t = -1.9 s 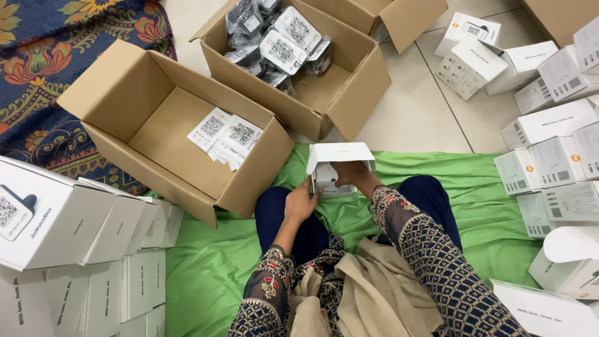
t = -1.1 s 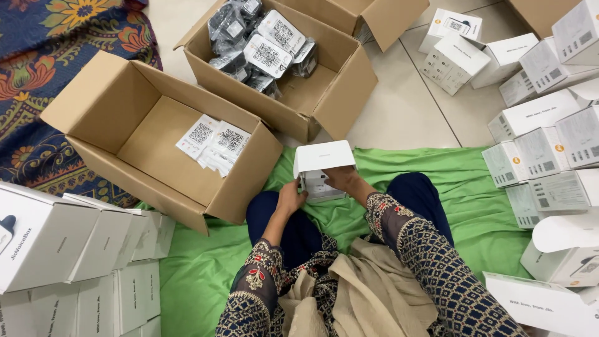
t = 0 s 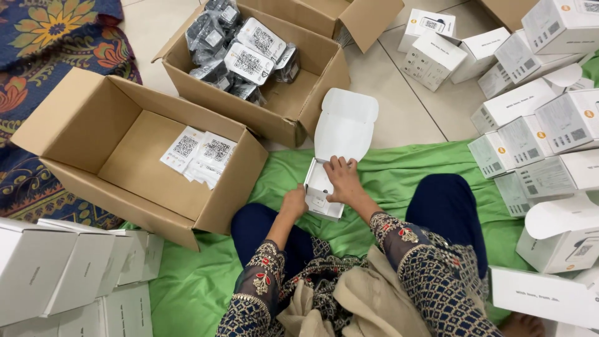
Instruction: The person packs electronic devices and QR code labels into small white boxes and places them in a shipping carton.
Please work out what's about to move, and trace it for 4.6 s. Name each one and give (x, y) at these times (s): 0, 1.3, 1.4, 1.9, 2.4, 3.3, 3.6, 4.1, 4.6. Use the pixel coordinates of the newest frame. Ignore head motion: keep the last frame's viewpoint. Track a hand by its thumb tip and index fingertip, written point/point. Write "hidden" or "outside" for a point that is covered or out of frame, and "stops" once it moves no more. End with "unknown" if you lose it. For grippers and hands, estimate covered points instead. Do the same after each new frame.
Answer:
white product box: (328, 185) (321, 181) (320, 180) (308, 163) stops
plastic-wrapped QR device: (249, 64) (249, 64) (249, 64) (234, 60) (232, 62) (295, 188) (294, 222) stops
left hand: (301, 202)/(300, 190) (295, 197)/(293, 182) (298, 192)/(291, 179) (237, 79)/(231, 81) (230, 70)/(232, 72) (283, 152)/(285, 150) (283, 182)/(283, 187) (289, 199)/(288, 195) (284, 205)/(281, 200)
right hand: (328, 201)/(325, 168) (323, 189)/(320, 161) (317, 188)/(319, 160) (251, 77)/(256, 63) (244, 64)/(247, 59) (295, 160)/(290, 159) (291, 193)/(289, 194) (296, 197)/(295, 186) (294, 220)/(287, 201)

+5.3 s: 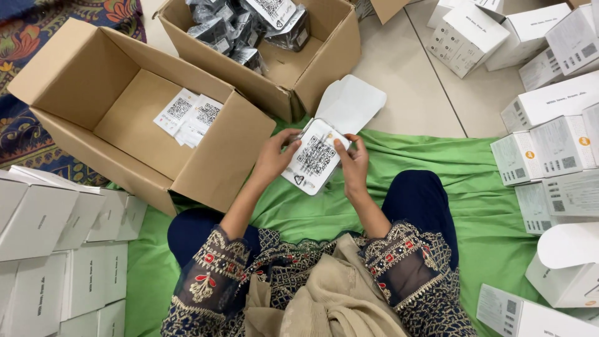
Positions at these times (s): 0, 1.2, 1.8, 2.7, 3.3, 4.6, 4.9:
white product box: (328, 145) (328, 145) (328, 145) (315, 156) (301, 172) (312, 176) (313, 183)
plastic-wrapped QR device: (314, 157) (312, 143) (313, 141) (312, 168) (312, 168) (312, 168) hidden
left hand: (299, 143)/(299, 131) (304, 143)/(297, 130) (316, 144)/(304, 125) (298, 140)/(293, 135) (266, 154)/(272, 147) (280, 138)/(293, 136) (303, 167)/(297, 149)
right hand: (333, 143)/(337, 137) (316, 140)/(324, 132) (328, 141)/(328, 138) (369, 133)/(344, 126) (327, 148)/(324, 132) (352, 147)/(336, 144) (332, 163)/(334, 154)

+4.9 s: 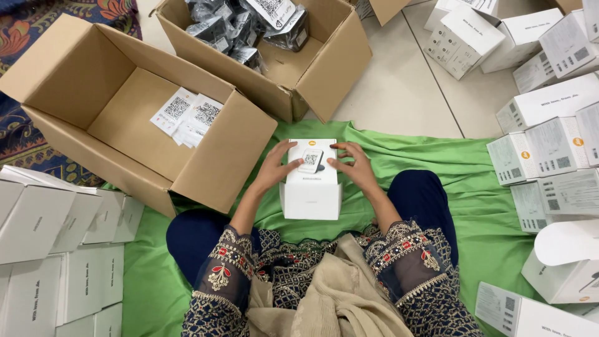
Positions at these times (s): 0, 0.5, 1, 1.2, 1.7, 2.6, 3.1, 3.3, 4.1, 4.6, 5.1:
white product box: (312, 176) (311, 176) (316, 148) (317, 144) (316, 143) (313, 140) (310, 139) (309, 139) (321, 185) (314, 185) (280, 173)
left hand: (300, 161)/(294, 143) (295, 163)/(288, 156) (284, 120)/(286, 121) (291, 124)/(284, 122) (289, 125)/(292, 120) (289, 125)/(290, 121) (289, 130)/(287, 127) (287, 130)/(287, 127) (291, 169)/(289, 167) (287, 175)/(278, 165) (239, 168)/(257, 152)
right hand: (330, 157)/(331, 148) (324, 167)/(335, 164) (350, 117)/(334, 130) (345, 113)/(333, 126) (340, 108)/(333, 128) (332, 110)/(334, 122) (326, 130)/(334, 118) (325, 130)/(334, 118) (339, 163)/(338, 157) (333, 170)/(328, 156) (323, 196)/(319, 156)

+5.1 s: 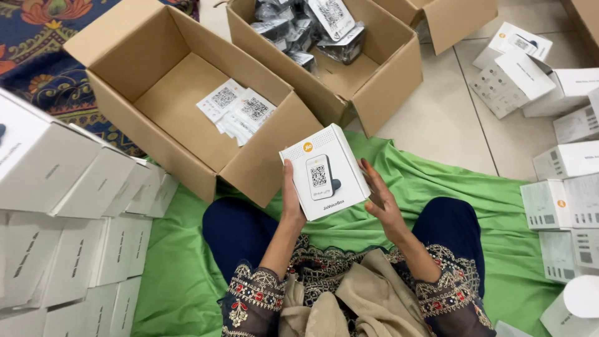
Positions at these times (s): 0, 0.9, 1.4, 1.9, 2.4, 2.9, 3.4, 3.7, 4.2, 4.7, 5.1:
white product box: (324, 172) outside outside outside hidden hidden hidden hidden hidden hidden hidden
white product box: outside outside outside outside outside outside (544, 113) (385, 132) (315, 173) (323, 177) (325, 174)
left hand: (285, 161)/(300, 150) outside outside (200, 74)/(187, 49) (523, 128)/(513, 112) outside/(590, 141) (579, 111)/(548, 85) (393, 113)/(388, 110) (305, 171)/(288, 147) (311, 192)/(299, 166) (312, 190)/(286, 156)
right hand: (366, 200)/(363, 163) outside outside (218, 107)/(231, 45) (545, 144)/(584, 114) outside outside (462, 144)/(439, 145) (355, 189)/(347, 192) (359, 191)/(352, 187) (350, 166)/(338, 160)

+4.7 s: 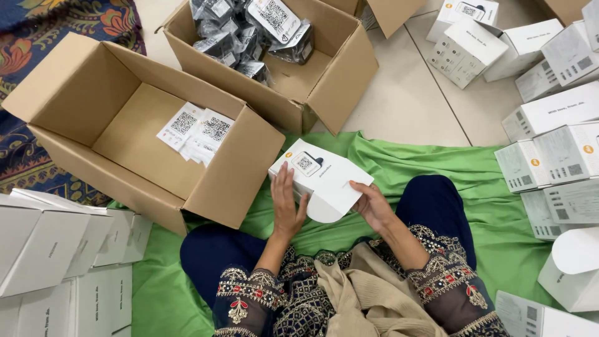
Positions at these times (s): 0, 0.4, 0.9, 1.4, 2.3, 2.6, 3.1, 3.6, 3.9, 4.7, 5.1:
white product box: (316, 175) (316, 173) (317, 170) (329, 181) (323, 178) (322, 190) stops
plastic-wrapped QR device: (253, 72) (253, 72) (253, 72) (253, 72) (253, 72) (253, 72) (240, 63) (245, 73) (252, 80) (315, 169) (313, 187)
left hand: (307, 193)/(290, 169) (308, 190)/(275, 162) (301, 189)/(292, 165) (305, 192)/(304, 166) (279, 161)/(280, 142) (210, 120)/(196, 109) (231, 61)/(226, 48) (229, 65)/(227, 50) (223, 66)/(220, 52) (317, 133)/(314, 139) (319, 158)/(313, 150)
right hand: (354, 183)/(346, 180) (340, 160)/(327, 156) (308, 152)/(311, 115) (329, 196)/(323, 156) (301, 180)/(306, 144) (225, 133)/(218, 112) (241, 63)/(261, 60) (247, 77)/(249, 81) (258, 73)/(254, 74) (331, 152)/(326, 143) (328, 163)/(320, 161)

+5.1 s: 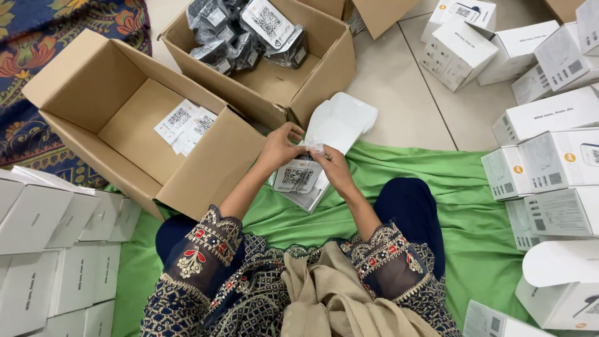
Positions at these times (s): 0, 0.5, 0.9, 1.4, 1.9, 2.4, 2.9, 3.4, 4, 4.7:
plastic-wrapped QR device: (299, 175) (294, 176) (294, 162) (299, 175) (304, 177) (306, 175) (302, 173) (305, 172) (286, 164) (286, 164)
left hand: (305, 147)/(299, 138) (301, 147)/(295, 139) (295, 122)/(297, 125) (303, 156)/(302, 144) (306, 162)/(303, 144) (305, 161)/(302, 144) (302, 157)/(301, 141) (300, 156)/(299, 139) (216, 137)/(214, 135) (203, 135)/(185, 124)
right hand: (313, 151)/(306, 150) (302, 159)/(307, 144) (307, 154)/(313, 152) (310, 159)/(310, 165) (314, 163)/(324, 162) (319, 160)/(320, 156) (297, 199)/(317, 156) (308, 191)/(316, 151) (198, 128)/(202, 123) (216, 152)/(222, 144)

